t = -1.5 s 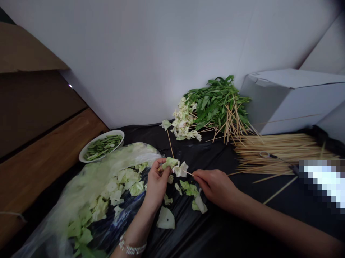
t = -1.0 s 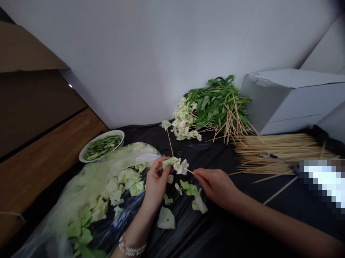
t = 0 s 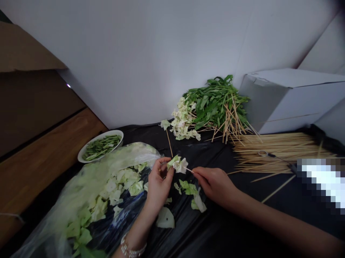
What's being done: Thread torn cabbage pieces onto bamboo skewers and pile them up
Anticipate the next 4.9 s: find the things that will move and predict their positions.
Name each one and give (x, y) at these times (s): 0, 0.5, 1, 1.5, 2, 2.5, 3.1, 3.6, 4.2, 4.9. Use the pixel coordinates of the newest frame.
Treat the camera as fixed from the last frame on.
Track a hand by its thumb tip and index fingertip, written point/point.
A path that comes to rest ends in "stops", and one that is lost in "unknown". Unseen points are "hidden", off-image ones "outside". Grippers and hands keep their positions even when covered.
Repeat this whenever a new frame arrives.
bamboo skewer with cabbage: (198, 175) (202, 166) (203, 164) (203, 160) (195, 174) (195, 174) (196, 176) (196, 176) (193, 158) (190, 137)
light green cabbage piece: (174, 162) (178, 151) (179, 149) (181, 145) (172, 163) (172, 164) (172, 165) (174, 169) (166, 156) hidden
pale cabbage strip: (200, 204) (200, 204) (200, 204) (185, 172) (165, 157) (167, 158) (168, 161) (171, 164) (161, 155) hidden
left hand: (174, 168)/(170, 161) (189, 189)/(187, 183) (199, 212)/(206, 202) (185, 175)/(184, 171) (163, 160)/(162, 157) (164, 162)/(163, 157) (167, 163)/(167, 160) (171, 165)/(171, 162) (161, 160)/(156, 151) (199, 201)/(205, 192)
right hand: (195, 173)/(191, 176) (200, 165)/(195, 166) (201, 164)/(195, 164) (203, 162)/(197, 162) (195, 175)/(189, 179) (195, 176)/(190, 180) (195, 177)/(190, 182) (196, 177)/(188, 181) (208, 159)/(206, 165) (193, 145)/(192, 147)

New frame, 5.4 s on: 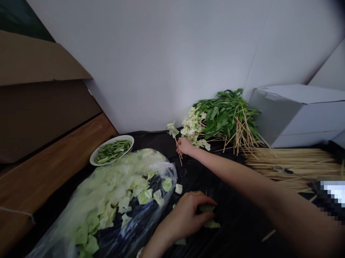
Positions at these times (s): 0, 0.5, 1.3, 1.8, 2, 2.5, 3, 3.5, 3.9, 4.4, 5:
bamboo skewer: hidden hidden (266, 180) (241, 187) (244, 188) (246, 187) (250, 189) (249, 195) (248, 195) (249, 201) (240, 182)
large white cabbage piece: (181, 241) (181, 241) (181, 241) (181, 241) (181, 241) (181, 234) (195, 182) (190, 180) (193, 181) (201, 186) (208, 167)
left hand: (214, 216)/(219, 207) (212, 212)/(218, 205) (186, 175)/(186, 173) (182, 186)/(184, 187) (187, 229)/(191, 218) (182, 224)/(186, 228) (194, 183)/(188, 176) (195, 182)/(188, 179) (195, 182)/(190, 181) (198, 186)/(198, 187) (211, 213)/(211, 203)
right hand: (171, 146)/(172, 146) (192, 150)/(189, 152) (248, 180)/(244, 184) (221, 188)/(209, 180) (225, 188)/(212, 179) (227, 185)/(214, 177) (229, 183)/(216, 175) (224, 191)/(208, 183) (223, 191)/(209, 181) (221, 194)/(209, 184) (228, 175)/(221, 172)

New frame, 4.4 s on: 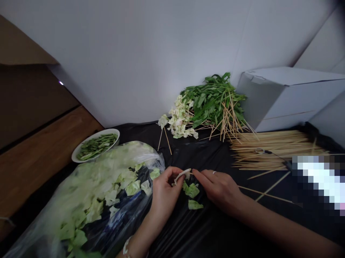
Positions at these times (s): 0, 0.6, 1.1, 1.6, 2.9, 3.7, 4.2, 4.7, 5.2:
bamboo skewer: (229, 183) (221, 167) (221, 167) (221, 173) (222, 178) (220, 171) (220, 174) stops
large white cabbage piece: (183, 175) (190, 156) (190, 156) (181, 168) (180, 176) (187, 165) (182, 173) stops
green cabbage piece: (192, 191) (192, 190) (186, 179) (171, 162) (181, 169) (186, 155) (180, 164) stops
ragged green cabbage piece: (185, 187) (185, 187) (185, 187) (185, 187) (185, 187) (185, 172) (170, 160) (173, 161) (174, 163)
left hand: (183, 175)/(182, 175) (196, 198)/(196, 189) (187, 180)/(191, 179) (170, 164)/(170, 162) (179, 168)/(179, 165) (182, 175)/(185, 176) (169, 163)/(167, 163) (171, 164)/(168, 155) (174, 166)/(172, 162)
right hand: (205, 179)/(193, 172) (210, 162)/(204, 159) (211, 164)/(203, 160) (208, 172)/(197, 167) (207, 177)/(196, 172) (208, 167)/(201, 163) (208, 173)/(197, 169) stops

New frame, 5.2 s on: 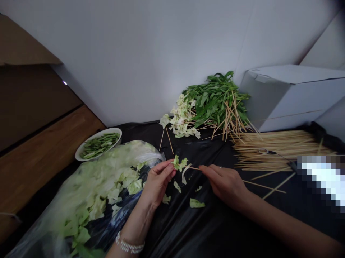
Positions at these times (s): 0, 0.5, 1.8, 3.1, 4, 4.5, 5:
large white cabbage piece: (185, 173) (191, 177) (191, 177) (191, 178) (195, 168) (191, 178) (192, 177)
green cabbage piece: (183, 163) (190, 166) (190, 165) (190, 167) (195, 157) (190, 167) (191, 166)
ragged green cabbage piece: (176, 163) (186, 166) (186, 165) (186, 167) (192, 157) (186, 166) (187, 165)
small white cabbage piece: hidden hidden (173, 165) (181, 166) (185, 155) (180, 165) (181, 164)
oblong green cabbage piece: (197, 204) (197, 204) (197, 204) (197, 204) (185, 174) (174, 163) (175, 162)
left hand: (176, 166)/(174, 161) (178, 167)/(179, 164) (176, 167)/(172, 162) (181, 171)/(176, 164) (185, 177)/(182, 177) (179, 166)/(175, 163) (176, 164)/(174, 162)
right hand: (209, 174)/(199, 170) (208, 175)/(199, 170) (208, 175)/(199, 170) (208, 176)/(198, 171) (210, 168)/(203, 164) (208, 176)/(198, 171) (209, 175)/(199, 170)

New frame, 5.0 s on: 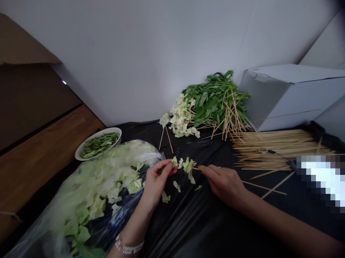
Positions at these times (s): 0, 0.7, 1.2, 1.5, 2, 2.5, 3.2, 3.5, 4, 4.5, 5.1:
bamboo skewer: (223, 176) (223, 178) (223, 181) (223, 175) (223, 175) (222, 178) (222, 177) (222, 178) (223, 179) (223, 179) (198, 157)
large white cabbage piece: (191, 176) (191, 179) (190, 182) (192, 175) (192, 176) (191, 179) (191, 178) (191, 178) (192, 179) (192, 177) (170, 164)
green cabbage piece: (190, 165) (189, 168) (188, 171) (191, 163) (190, 165) (189, 168) (189, 168) (190, 167) (190, 167) (189, 165) (168, 156)
ragged green cabbage piece: (187, 164) (185, 168) (185, 170) (188, 162) (187, 164) (186, 168) (186, 167) (186, 167) (187, 167) (186, 164) (165, 155)
oblong green cabbage piece: (175, 161) (177, 165) (180, 167) (181, 162) (180, 164) (179, 167) (180, 166) (180, 165) (182, 167) (182, 163) (160, 155)
small pale cabbage scrap: (165, 198) (165, 198) (165, 198) (165, 198) (170, 187) (173, 164) (176, 165) (177, 165) (179, 166) (180, 163) (158, 156)
left hand: (175, 163)/(174, 161) (178, 169)/(175, 166) (182, 171)/(179, 169) (175, 189)/(174, 185) (170, 188)/(168, 189) (174, 167)/(170, 165) (176, 169)/(174, 166) (176, 168)/(176, 165) (178, 169)/(178, 167) (177, 164)/(172, 160) (156, 156)/(156, 160)
right hand: (208, 174)/(199, 169) (208, 177)/(197, 173) (209, 179)/(197, 175) (209, 173)/(200, 169) (209, 174)/(199, 169) (208, 176)/(197, 172) (207, 176)/(198, 171) (208, 176)/(198, 171) (208, 176)/(198, 173) (208, 175)/(198, 172) (218, 161)/(209, 157)

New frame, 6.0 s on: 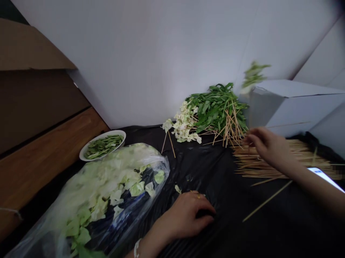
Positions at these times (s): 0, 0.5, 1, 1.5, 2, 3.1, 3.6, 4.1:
bamboo skewer: (250, 122) (172, 142) (174, 143) stops
bamboo skewer: hidden hidden hidden hidden hidden (237, 164) (227, 168) (227, 168)
left hand: (214, 222)/(220, 218) (211, 220)/(219, 217) (212, 220)/(218, 216) (210, 217)/(217, 215) (211, 217)/(217, 214) (213, 219)/(217, 215) (212, 218)/(211, 211) (210, 215)/(210, 211)
right hand: (248, 136)/(246, 137) (169, 145)/(169, 146) unknown

